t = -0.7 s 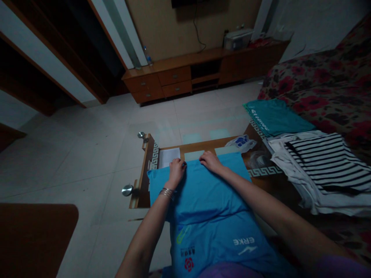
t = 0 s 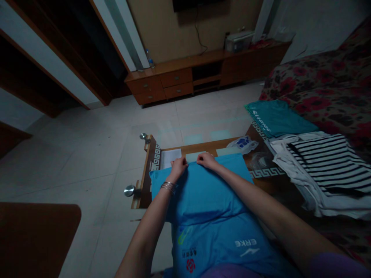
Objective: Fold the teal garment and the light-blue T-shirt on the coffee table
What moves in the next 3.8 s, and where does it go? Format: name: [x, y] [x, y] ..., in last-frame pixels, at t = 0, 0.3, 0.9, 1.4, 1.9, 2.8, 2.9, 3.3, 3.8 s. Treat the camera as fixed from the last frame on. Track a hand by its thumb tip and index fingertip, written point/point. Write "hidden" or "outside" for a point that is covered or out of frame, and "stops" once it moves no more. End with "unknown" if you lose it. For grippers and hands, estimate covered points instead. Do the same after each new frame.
left hand: [187, 165]/[186, 164] [186, 164]/[184, 165] [159, 176]/[158, 174] [155, 174]/[154, 174] stops
right hand: [198, 162]/[198, 162] [198, 161]/[198, 161] [198, 161]/[200, 161] [197, 161]/[200, 161] [198, 161]/[200, 161] [197, 159]/[200, 160] [197, 159]/[200, 160] [236, 152]/[231, 151] [239, 157]/[238, 154]

